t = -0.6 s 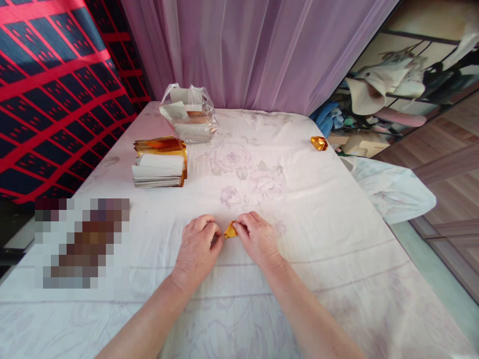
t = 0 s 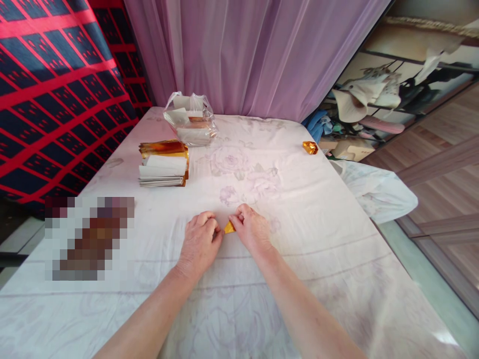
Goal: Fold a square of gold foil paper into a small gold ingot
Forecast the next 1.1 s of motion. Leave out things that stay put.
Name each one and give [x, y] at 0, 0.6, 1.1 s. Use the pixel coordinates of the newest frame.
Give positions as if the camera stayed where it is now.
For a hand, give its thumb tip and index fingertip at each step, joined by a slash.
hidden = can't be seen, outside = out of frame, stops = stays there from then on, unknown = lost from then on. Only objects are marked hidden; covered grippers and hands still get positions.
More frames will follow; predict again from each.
left hand: [217, 231]/[217, 235] [220, 229]/[224, 227] [219, 229]/[228, 227]
right hand: [232, 216]/[235, 218] [233, 223]/[235, 222] [241, 223]/[238, 224]

